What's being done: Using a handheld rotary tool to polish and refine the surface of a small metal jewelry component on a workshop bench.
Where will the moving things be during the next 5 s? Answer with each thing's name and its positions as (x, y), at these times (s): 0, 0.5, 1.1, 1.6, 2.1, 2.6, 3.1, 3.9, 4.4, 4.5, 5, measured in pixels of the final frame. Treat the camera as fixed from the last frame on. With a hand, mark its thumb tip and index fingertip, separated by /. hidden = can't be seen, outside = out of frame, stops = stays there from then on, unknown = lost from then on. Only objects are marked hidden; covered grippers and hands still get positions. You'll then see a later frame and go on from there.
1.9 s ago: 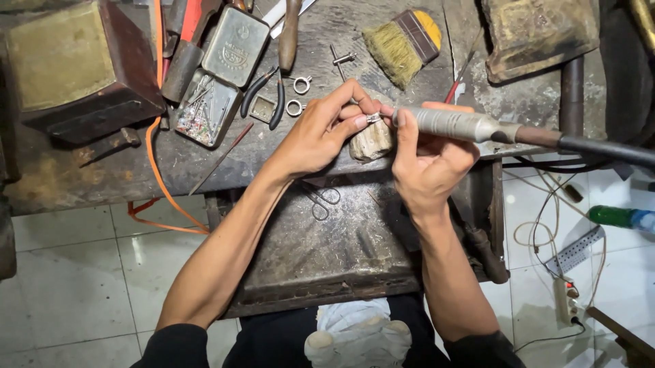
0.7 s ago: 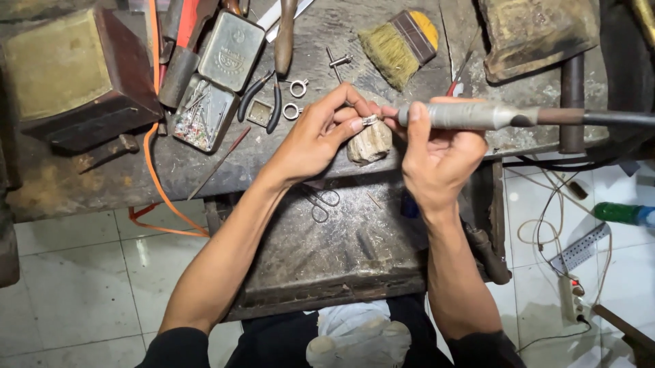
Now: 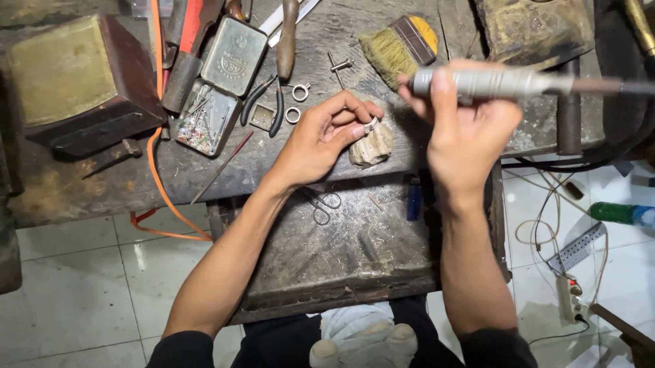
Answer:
silver rotary tool handpiece: (479, 84) outside (493, 32) (478, 131) (477, 140) (475, 143) (471, 142) (467, 140) stops
small silver ring: (370, 125) (366, 124) (369, 121) (372, 121) (374, 122) (368, 114) (362, 114) (375, 122) stops
left hand: (363, 128)/(367, 124) (358, 126)/(362, 123) (371, 136)/(366, 123) (377, 138)/(371, 108) (375, 136)/(372, 120) (358, 110)/(358, 106) (349, 105)/(352, 109) (378, 134)/(377, 112) (373, 129)/(374, 116) (371, 128)/(376, 117) (368, 126)/(377, 117)
right hand: (438, 70)/(440, 71) outside (443, 18)/(441, 12) (451, 116)/(466, 110) (447, 123)/(464, 118) (444, 123)/(461, 119) (442, 125)/(459, 121) (437, 127)/(457, 116) (431, 128)/(439, 118) stops

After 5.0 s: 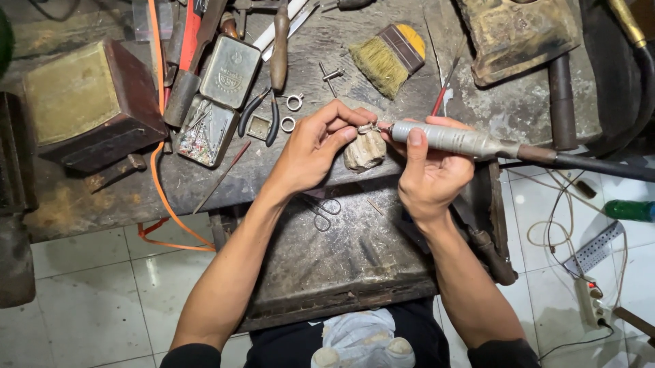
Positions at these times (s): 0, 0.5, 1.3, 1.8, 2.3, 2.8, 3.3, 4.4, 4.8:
right hand: (414, 127)/(422, 119) (412, 128)/(421, 120) (413, 126)/(420, 118) (405, 127)/(416, 120) (400, 126)/(416, 122) (401, 127)/(416, 121) (401, 127)/(417, 120) (422, 125)/(426, 118) (418, 129)/(423, 120)

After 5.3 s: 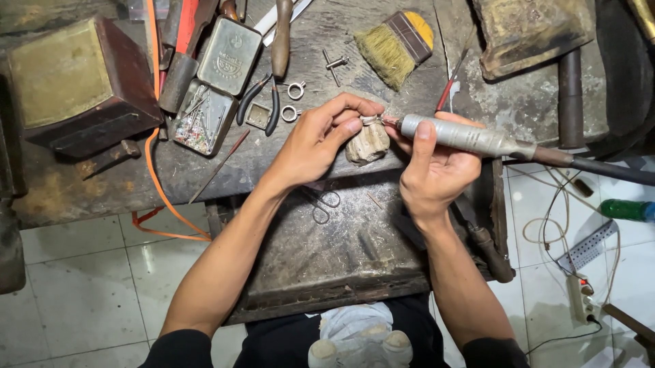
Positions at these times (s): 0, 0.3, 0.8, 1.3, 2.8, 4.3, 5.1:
silver rotary tool handpiece: (464, 137) (461, 136) (455, 130) (448, 130) (449, 112) (454, 121) (446, 121)
right hand: (424, 122)/(430, 115) (422, 119)/(428, 112) (412, 117)/(423, 111) (404, 119)/(423, 115) (401, 109)/(418, 104) (405, 110)/(420, 108) (391, 115)/(414, 106)

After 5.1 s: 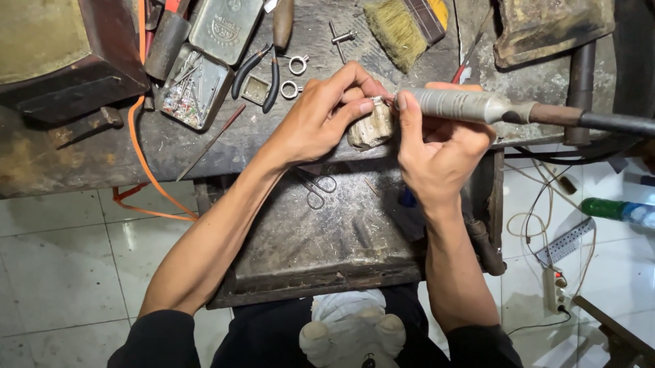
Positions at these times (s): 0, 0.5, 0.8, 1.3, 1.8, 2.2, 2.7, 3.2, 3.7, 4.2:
silver rotary tool handpiece: (461, 106) (460, 105) (461, 106) (469, 109) (465, 107) (455, 119) (470, 110) (467, 108) (462, 112) (469, 110)
right hand: (403, 97)/(427, 89) (403, 96)/(429, 88) (405, 97)/(429, 91) (418, 96)/(441, 92) (412, 96)/(432, 93) (405, 105)/(427, 100) (419, 96)/(440, 92) (415, 96)/(432, 90) (411, 100)/(432, 95) (420, 96)/(437, 93)

